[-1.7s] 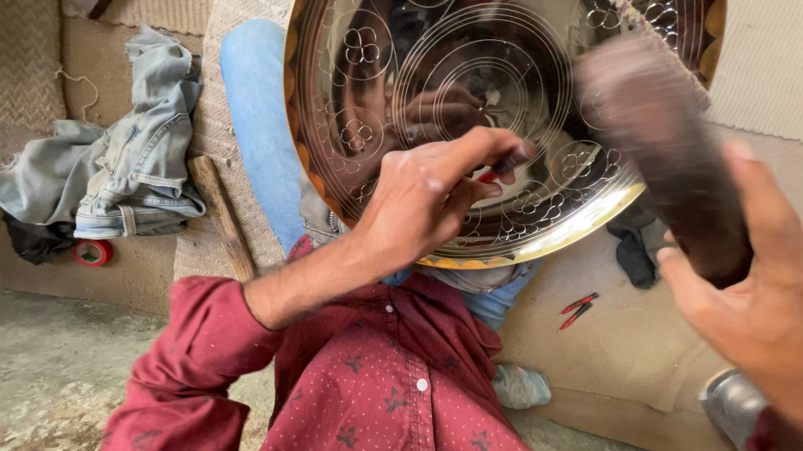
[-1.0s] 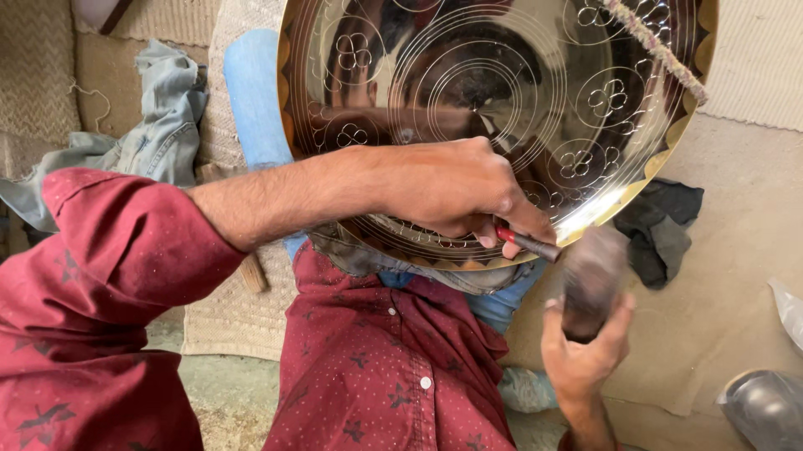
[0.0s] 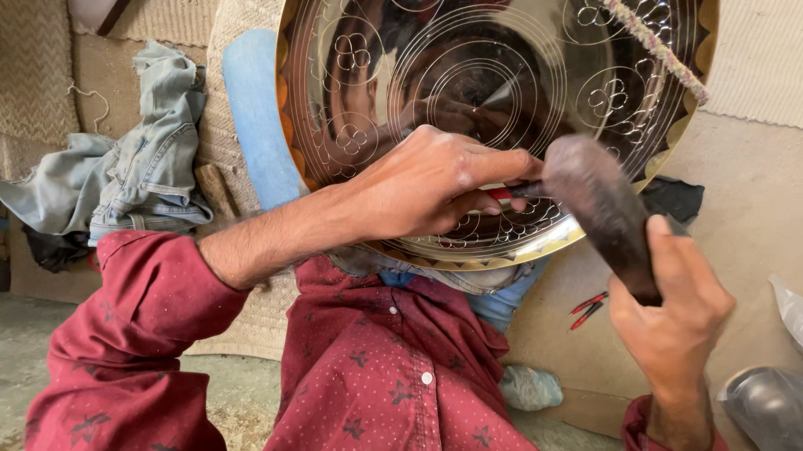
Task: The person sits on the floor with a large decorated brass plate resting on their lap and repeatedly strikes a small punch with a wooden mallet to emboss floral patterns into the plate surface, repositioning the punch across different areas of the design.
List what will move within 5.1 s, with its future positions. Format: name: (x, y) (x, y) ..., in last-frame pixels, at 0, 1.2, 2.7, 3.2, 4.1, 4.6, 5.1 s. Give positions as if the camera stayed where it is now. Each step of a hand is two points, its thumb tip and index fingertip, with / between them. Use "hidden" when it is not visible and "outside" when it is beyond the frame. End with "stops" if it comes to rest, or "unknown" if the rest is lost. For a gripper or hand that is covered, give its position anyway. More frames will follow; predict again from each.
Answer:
dark wooden mallet: (605, 215) (574, 155) (577, 291) (590, 320) (572, 164) (604, 235) (581, 295)
metal punch with red band: (514, 192) (451, 173) (517, 255) (512, 261) (455, 185) (513, 225) (523, 253)
left hand: (501, 206)/(535, 175) (463, 186)/(446, 155) (482, 267)/(549, 265) (479, 266)/(543, 265) (457, 207)/(453, 156) (483, 236)/(540, 202) (495, 268)/(565, 250)
right hand: (616, 267)/(659, 238) (688, 222)/(636, 119) (528, 308)/(596, 297) (544, 308)/(616, 317) (648, 246)/(629, 144) (610, 294)/(651, 241) (541, 327)/(607, 298)

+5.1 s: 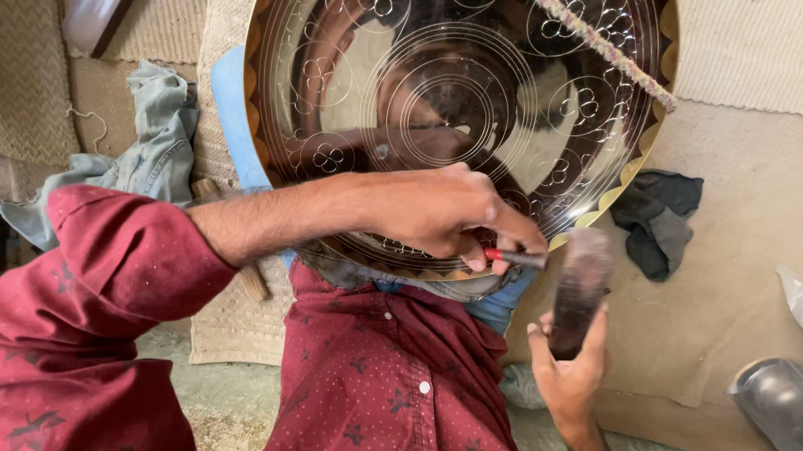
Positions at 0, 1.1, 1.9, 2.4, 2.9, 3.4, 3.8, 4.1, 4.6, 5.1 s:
dark wooden mallet: (580, 293) (610, 222) (542, 172) (618, 196) (580, 277) (696, 374) (649, 268) (676, 200) (569, 184) (604, 147)
metal punch with red band: (513, 257) (428, 187) (435, 203) (488, 199) (511, 257) (525, 264) (517, 236) (500, 211) (458, 194) (475, 190)
left hand: (486, 272)/(554, 253) (445, 210)/(421, 167) (448, 216)/(423, 181) (481, 229)/(502, 177) (472, 266)/(543, 244) (491, 266)/(566, 262) (454, 244)/(542, 215) (476, 223)/(520, 185) (461, 214)/(460, 169) (471, 218)/(477, 170)
right hand: (540, 326)/(605, 295) (607, 271)/(656, 228) (669, 224)/(585, 137) (636, 278)/(655, 171) (581, 320)/(621, 279) (602, 332)/(727, 356) (587, 307)/(637, 285) (618, 282)/(710, 206) (645, 247)/(628, 162) (657, 226)/(666, 124)

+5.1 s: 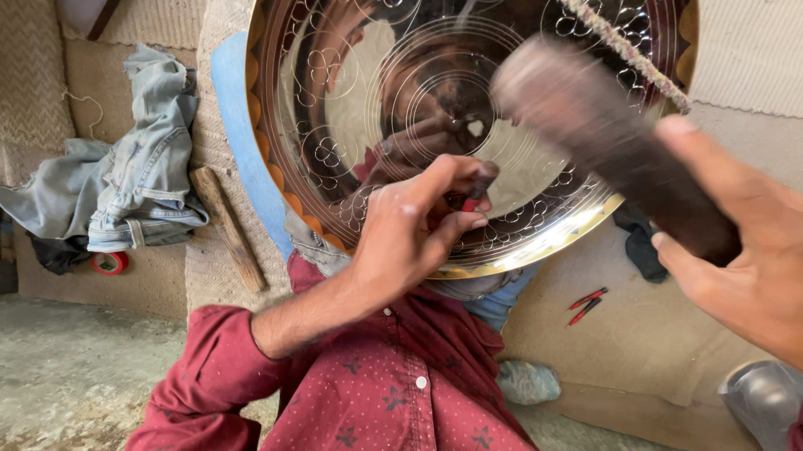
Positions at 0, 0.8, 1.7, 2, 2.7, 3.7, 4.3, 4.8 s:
dark wooden mallet: (611, 148) (661, 293) (653, 381) (607, 295) (662, 141) (600, 160) (649, 252) (677, 297)
metal punch with red band: (478, 188) (529, 264) (525, 283) (535, 253) (491, 183) (477, 184) (542, 232) (538, 243)
left hand: (472, 216)/(480, 167) (489, 267)/(562, 259) (489, 283)/(558, 305) (499, 261)/(571, 252) (470, 208)/(492, 162) (473, 204)/(478, 162) (504, 235)/(588, 222) (495, 251)/(576, 241)
right hand: (660, 230)/(676, 127) (593, 320)/(673, 293) (573, 337)/(660, 346) (571, 318)/(650, 318) (640, 246)/(713, 133) (688, 233)/(654, 137) (603, 292)/(685, 266) (585, 297)/(646, 283)

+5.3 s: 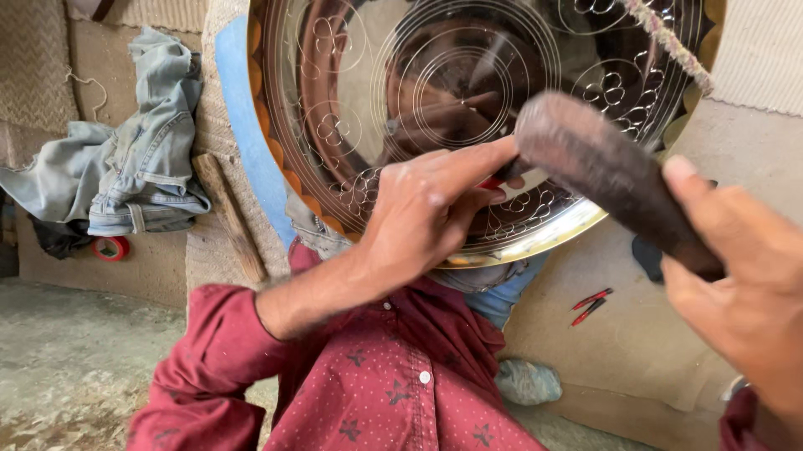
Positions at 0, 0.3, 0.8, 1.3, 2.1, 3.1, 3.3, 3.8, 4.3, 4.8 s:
dark wooden mallet: (615, 179) (609, 115) (564, 145) (722, 221) (589, 274) (596, 276) (621, 246) (707, 128) (623, 94) (753, 93)
metal punch with red band: (504, 174) (463, 168) (443, 180) (523, 160) (532, 237) (534, 233) (538, 206) (477, 155) (448, 156) (461, 180)
left hand: (482, 187)/(521, 133) (463, 186)/(458, 148) (463, 188)/(429, 173) (510, 184)/(549, 126) (495, 238)/(574, 236) (493, 235)/(573, 236) (479, 206)/(563, 191) (469, 164)/(490, 118) (473, 179)/(443, 140) (475, 198)/(457, 166)
right hand: (664, 237)/(709, 165) (699, 214)/(667, 105) (704, 206)/(629, 104) (620, 294)/(680, 229) (564, 298)/(632, 300) (568, 294)/(644, 298) (593, 285)/(670, 266) (680, 226)/(750, 137) (661, 188)/(707, 74) (682, 180)/(712, 129)

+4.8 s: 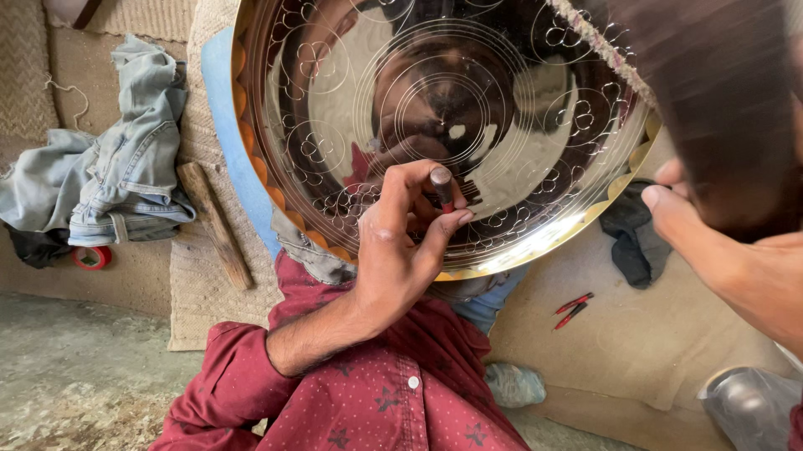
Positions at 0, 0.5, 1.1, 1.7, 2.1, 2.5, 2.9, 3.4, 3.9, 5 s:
dark wooden mallet: (715, 113) (623, 139) (673, 259) (635, 324) (658, 345) (694, 249) (590, 168) (547, 155) (658, 185) (648, 335)
metal punch with red band: (444, 192) (485, 190) (529, 249) (529, 279) (528, 269) (518, 218) (449, 177) (451, 187) (512, 200) (530, 260)
left hand: (458, 209)/(441, 178) (476, 216)/(487, 169) (489, 259)/(560, 236) (490, 273)/(567, 292) (491, 267)/(562, 275) (492, 232)/(542, 201) (457, 199)/(452, 157) (460, 201)/(446, 176) (490, 215)/(532, 180) (497, 257)/(570, 270)
right hand: (653, 193)/(679, 145) (663, 225)/(661, 112) (604, 307)/(663, 272) (562, 324)/(653, 324) (571, 322)/(653, 334) (601, 293)/(678, 250) (629, 232)/(649, 154) (641, 229)/(596, 130) (662, 270)/(678, 185) (567, 314)/(650, 320)

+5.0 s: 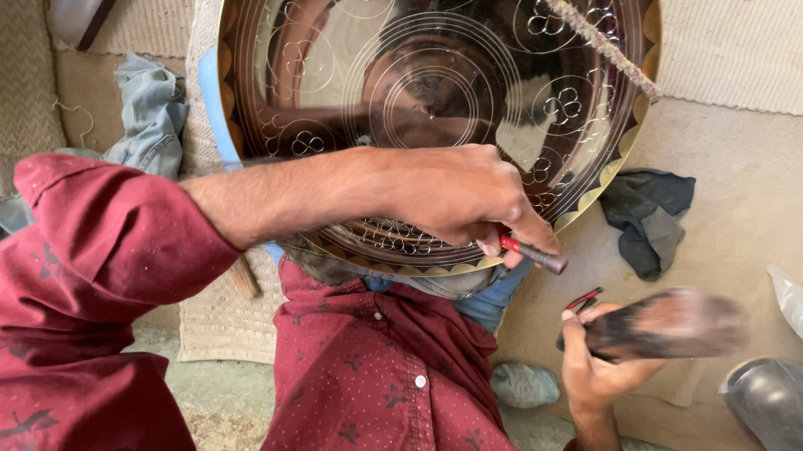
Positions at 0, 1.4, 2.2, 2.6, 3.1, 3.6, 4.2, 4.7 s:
dark wooden mallet: (659, 326) (600, 166) (642, 318) (673, 240) (579, 164) (661, 138) (569, 135) (572, 156)
metal punch with red band: (532, 253) (483, 175) (526, 253) (521, 198) (476, 174) (494, 176) (456, 169) (451, 174)
left hand: (498, 252)/(573, 261) (470, 190)/(490, 147) (491, 253)/(565, 271) (496, 214)/(550, 181) (451, 186)/(486, 141) (466, 199)/(501, 150) (457, 184)/(459, 146) (459, 182)/(452, 143)
right hand: (575, 309)/(660, 310) (677, 230)/(690, 137) (574, 305)/(646, 314) (606, 275)/(687, 249) (646, 219)/(681, 141) (668, 218)/(702, 168) (651, 222)/(621, 125) (655, 222)/(665, 139)

